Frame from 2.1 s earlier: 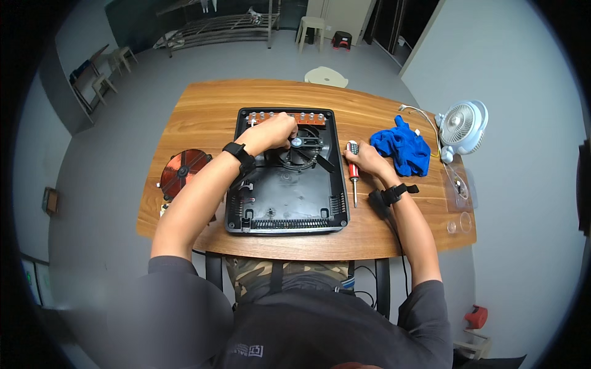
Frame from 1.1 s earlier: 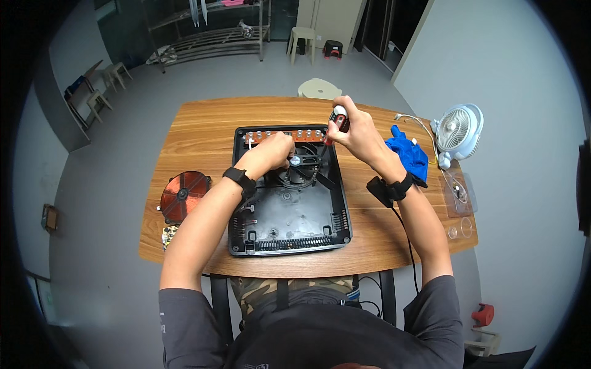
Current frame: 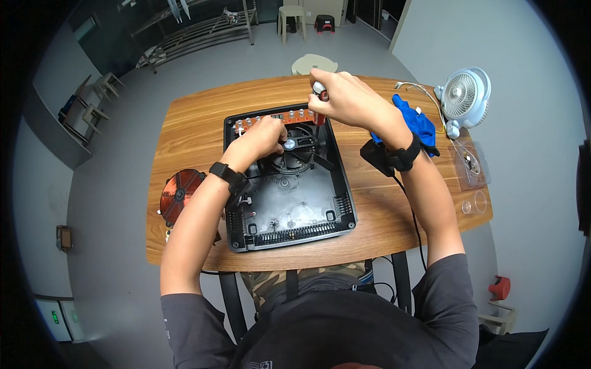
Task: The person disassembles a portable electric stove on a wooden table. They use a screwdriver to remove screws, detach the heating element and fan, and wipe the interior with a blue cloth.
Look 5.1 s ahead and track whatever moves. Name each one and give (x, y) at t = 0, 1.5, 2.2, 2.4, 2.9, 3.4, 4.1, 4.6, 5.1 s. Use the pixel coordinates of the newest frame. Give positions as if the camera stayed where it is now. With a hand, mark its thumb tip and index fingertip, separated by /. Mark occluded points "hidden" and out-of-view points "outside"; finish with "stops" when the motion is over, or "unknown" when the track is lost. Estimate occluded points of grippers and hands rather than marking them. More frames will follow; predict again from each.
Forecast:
right hand: (308, 95)/(319, 90) (304, 97)/(309, 89) (308, 97)/(312, 91) (308, 102)/(308, 87) (307, 99)/(314, 82) (309, 93)/(318, 80) (311, 92)/(325, 78) (318, 97)/(321, 81) (313, 94)/(315, 79)

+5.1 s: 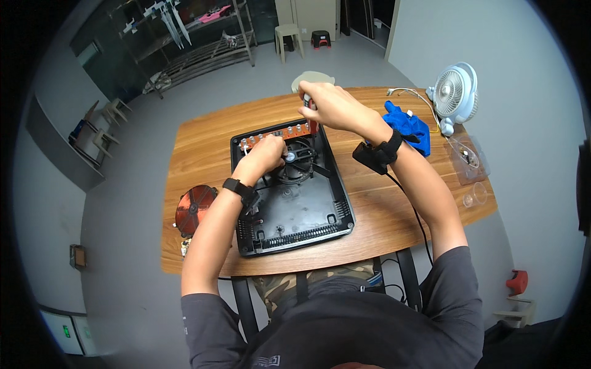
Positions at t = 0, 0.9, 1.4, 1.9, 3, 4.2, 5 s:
red and white screwdriver: (312, 120) (309, 111) (312, 108) (325, 114) (306, 117) (255, 131) (251, 130)
left hand: (278, 164)/(282, 155) (277, 164)/(281, 155) (279, 165)/(280, 157) (306, 153)/(307, 148) (232, 149)/(226, 152) (234, 154)/(235, 144) (261, 145)/(259, 141)
right hand: (303, 110)/(305, 97) (304, 110)/(306, 91) (308, 109)/(312, 88) (321, 108)/(328, 90) (302, 113)/(304, 92) (251, 130)/(252, 110) (242, 132)/(252, 111)

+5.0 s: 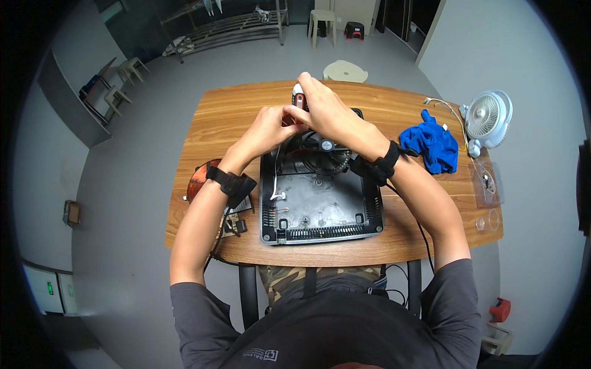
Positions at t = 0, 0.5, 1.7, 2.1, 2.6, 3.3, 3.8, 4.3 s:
red and white screwdriver: (298, 109) (296, 111) (297, 116) hidden hidden (287, 110) stops
right hand: (288, 110)/(303, 90) (287, 111)/(298, 91) (280, 101)/(301, 99) (279, 103)/(289, 92) (279, 112)/(278, 96) (286, 115)/(289, 98) (283, 112)/(287, 96) (284, 111)/(288, 90)

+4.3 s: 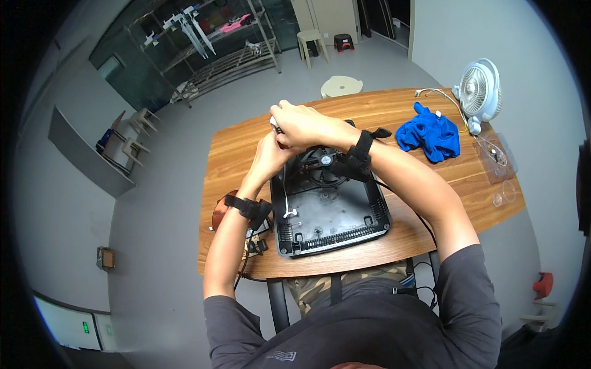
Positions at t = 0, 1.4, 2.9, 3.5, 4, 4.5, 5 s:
red and white screwdriver: (279, 135) (280, 135) (284, 133) (281, 129) (279, 126) (333, 104) (392, 154)
left hand: (299, 148)/(293, 142) (299, 148)/(289, 139) (298, 148)/(289, 144) (296, 152)/(288, 143) (286, 164)/(287, 157) (248, 180)/(246, 178) (253, 180)/(251, 177)
right hand: (280, 138)/(279, 119) (281, 135)/(283, 115) (280, 135)/(282, 111) (278, 128)/(279, 110) (273, 119)/(278, 101) (323, 97)/(335, 79) (379, 138)/(390, 122)

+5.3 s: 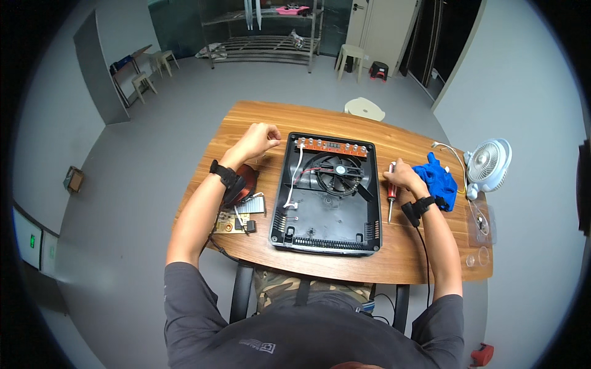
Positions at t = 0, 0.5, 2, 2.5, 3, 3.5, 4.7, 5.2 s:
black cooling fan: (340, 171) (339, 171) (320, 121) (263, 134) (252, 148) (252, 150) (249, 146) (249, 146)
left hand: (277, 143)/(277, 139) (318, 174)/(324, 161) (298, 123)/(304, 112) (244, 134)/(252, 126) (238, 147)/(245, 140) (237, 153)/(243, 144) (335, 154)/(339, 145) (335, 154)/(339, 146)
right hand: (385, 174)/(398, 167) (381, 174)/(392, 164) (340, 130)/(345, 120) (281, 142)/(287, 131) (267, 153)/(268, 144) (265, 154)/(267, 147) (379, 174)/(392, 174) (375, 175)/(385, 179)

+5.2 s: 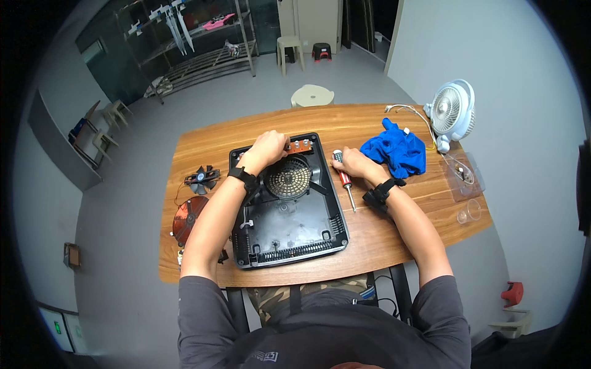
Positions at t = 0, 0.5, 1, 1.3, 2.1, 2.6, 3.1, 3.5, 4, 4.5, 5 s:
red and white screwdriver: (345, 178) (351, 169) (319, 119) (314, 126) (310, 130) (312, 127) (308, 129) (312, 125) stops
left hand: (283, 155)/(285, 146) (288, 164)/(290, 155) (288, 164)/(291, 157) (288, 165)/(291, 158) (287, 165)/(291, 157) (287, 165)/(291, 156) (287, 165)/(290, 156) (305, 149)/(305, 140) (321, 139)/(313, 131) stops
right hand: (331, 162)/(344, 162) (339, 154)/(347, 151) (313, 109)/(321, 90) (308, 118)/(314, 99) (301, 124)/(311, 106) (305, 119)/(317, 105) (307, 125)/(308, 109) (310, 124)/(311, 109) (306, 112)/(316, 102) (307, 114)/(311, 99) (306, 116)/(304, 101)

